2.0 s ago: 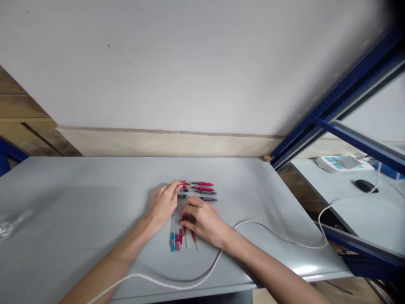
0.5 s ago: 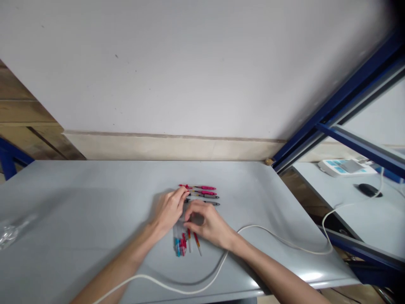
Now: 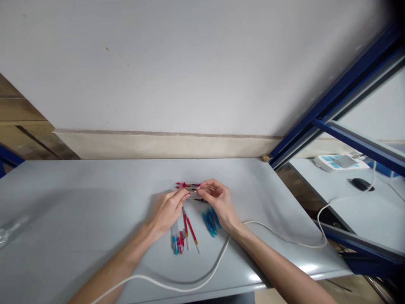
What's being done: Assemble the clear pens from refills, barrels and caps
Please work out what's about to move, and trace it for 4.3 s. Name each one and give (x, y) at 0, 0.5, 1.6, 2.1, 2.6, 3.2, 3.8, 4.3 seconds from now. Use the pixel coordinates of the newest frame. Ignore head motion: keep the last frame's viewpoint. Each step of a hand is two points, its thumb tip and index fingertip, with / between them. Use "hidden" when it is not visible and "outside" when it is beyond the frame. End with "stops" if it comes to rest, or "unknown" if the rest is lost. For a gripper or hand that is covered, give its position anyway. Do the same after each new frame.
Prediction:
clear pen barrel with blue clicker: (177, 198) (171, 203) (162, 200) (163, 201) (163, 200) (164, 201) (167, 201) (169, 199)
blue pen grip cap: (208, 224) (208, 224) (208, 224) (208, 224) (208, 224) (209, 227) (206, 190) (198, 190)
small metal pen spring: (195, 191) (192, 199) hidden hidden hidden hidden hidden hidden
left hand: (187, 195)/(190, 198) (193, 202)/(192, 203) (183, 191)/(187, 193) (184, 193)/(187, 192) (184, 194)/(188, 194) (185, 195)/(188, 196) stops
right hand: (199, 190)/(202, 187) (193, 198)/(196, 201) (175, 268)/(169, 275) unknown

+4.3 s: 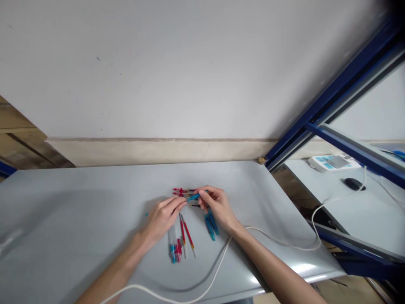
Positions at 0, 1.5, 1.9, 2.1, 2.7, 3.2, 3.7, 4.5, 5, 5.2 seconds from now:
clear pen barrel with blue clicker: (166, 207) (171, 212) (176, 208) (177, 208) (178, 203) (179, 203) (180, 204) (182, 209) stops
blue pen grip cap: (194, 198) hidden (189, 204) (192, 202) (196, 198) (196, 198) (197, 199) (199, 207) stops
left hand: (184, 204)/(188, 202) (182, 216)/(200, 196) (184, 205)/(185, 200) (184, 206)/(185, 202) (182, 203)/(185, 201) (182, 203)/(185, 201) (182, 202)/(185, 200) (186, 207)/(187, 205) (184, 209)/(184, 207) (184, 209)/(184, 207)
right hand: (199, 190)/(194, 194) (193, 203)/(192, 212) (195, 204)/(189, 204) (195, 203)/(190, 201) (196, 198)/(196, 199) (195, 197)/(197, 202) (197, 197)/(198, 205) (195, 213)/(202, 211) (200, 211)/(203, 209) (202, 209)/(202, 209)

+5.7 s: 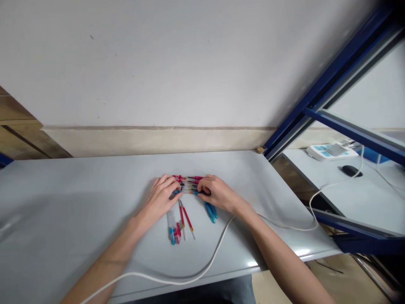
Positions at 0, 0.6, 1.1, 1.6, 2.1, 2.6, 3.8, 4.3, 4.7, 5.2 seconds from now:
clear pen barrel with blue clicker: (171, 229) (171, 229) (171, 229) (169, 227) (166, 196) (180, 192) (179, 195) hidden hidden hidden
red ink refill: (188, 220) (188, 220) (188, 220) (187, 222) (195, 216) (200, 181) (190, 186) hidden hidden hidden
left hand: (182, 192)/(180, 191) (171, 186)/(172, 187) (171, 214)/(170, 206) (173, 212)/(173, 202) (172, 192)/(175, 187) (186, 189)/(191, 188) (186, 190)/(191, 189) (186, 193)/(189, 197) (182, 191)/(188, 189) (183, 194)/(185, 199)
right hand: (201, 194)/(201, 194) (192, 201)/(194, 202) (180, 212)/(185, 211) (183, 209)/(185, 210) (188, 199)/(192, 206) (209, 168)/(207, 174) (193, 185)/(190, 185) (187, 190)/(196, 202) (189, 189)/(188, 189) (190, 190)/(188, 191)

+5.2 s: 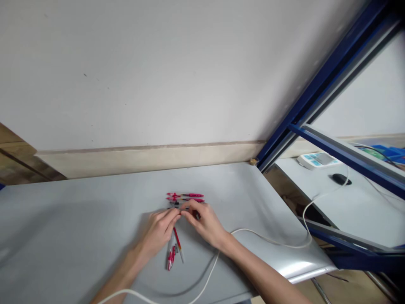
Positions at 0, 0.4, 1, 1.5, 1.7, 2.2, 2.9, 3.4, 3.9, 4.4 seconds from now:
small metal pen spring: (177, 249) (177, 249) (177, 249) (175, 251) (176, 251) (185, 204) (181, 209) (180, 209) (181, 209) hidden
left hand: (178, 216)/(179, 220) (177, 215)/(179, 221) (168, 206)/(174, 202) (170, 208)/(175, 206) (171, 209)/(177, 207) (176, 213)/(181, 212) (175, 215)/(182, 214) (175, 214)/(182, 213) (176, 216)/(183, 213) (182, 219)/(184, 213)
right hand: (183, 213)/(182, 213) (182, 214)/(184, 216) (180, 230)/(179, 230) (176, 258)/(177, 244) (176, 256)/(178, 245) (187, 205)/(188, 199) (184, 207)/(188, 205) (184, 208)/(186, 205) (182, 209)/(184, 209) (182, 216)/(185, 222)

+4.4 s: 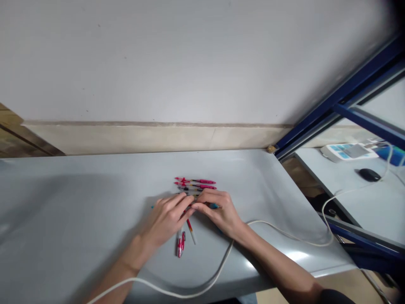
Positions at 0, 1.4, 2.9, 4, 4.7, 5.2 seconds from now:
clear pen barrel with blue clicker: (172, 204) (168, 205) (171, 204) (169, 204) (168, 198) (179, 197)
blue pen grip cap: (217, 224) (217, 224) (201, 187) (197, 191) (195, 193) (193, 194)
left hand: (193, 207)/(195, 201) (187, 199)/(192, 194) (190, 199)/(194, 198) (187, 197)/(189, 196) (182, 206)/(203, 190) (185, 196)/(184, 193)
right hand: (194, 205)/(197, 211) (213, 202)/(208, 195) (209, 178)/(200, 187) (204, 183)/(195, 189) (195, 194)/(193, 206) (197, 193)/(192, 198)

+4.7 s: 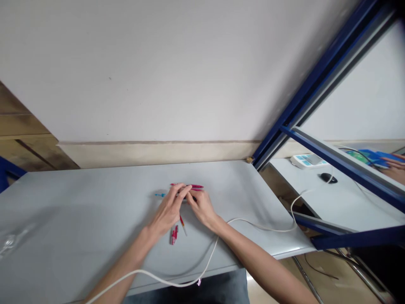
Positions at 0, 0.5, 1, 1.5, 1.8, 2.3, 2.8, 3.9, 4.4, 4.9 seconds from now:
clear pen barrel with blue clicker: (166, 194) (174, 194) (174, 190) (174, 194) (175, 195) (178, 203) (180, 204) (181, 203) (179, 202) (176, 204)
blue pen grip cap: (186, 191) (185, 192) (190, 186) (186, 190) (188, 193) (195, 200) (197, 203) (193, 201) (195, 202) (198, 200)
left hand: (176, 202)/(191, 187) (178, 195)/(178, 193) (175, 191)/(176, 188) (179, 194)/(179, 195) (179, 194)/(179, 196) (181, 199)/(181, 200) (181, 202)/(183, 200) (184, 199)/(186, 203) (180, 196)/(184, 199) (171, 211)/(166, 218)
right hand: (185, 192)/(185, 203) (187, 190)/(184, 195) (190, 185)/(188, 186) (187, 188)/(187, 191) (187, 188)/(194, 199) (193, 198)/(203, 203) (198, 207)/(205, 204) (195, 204)/(203, 201) (194, 205)/(194, 201) (181, 210)/(186, 215)

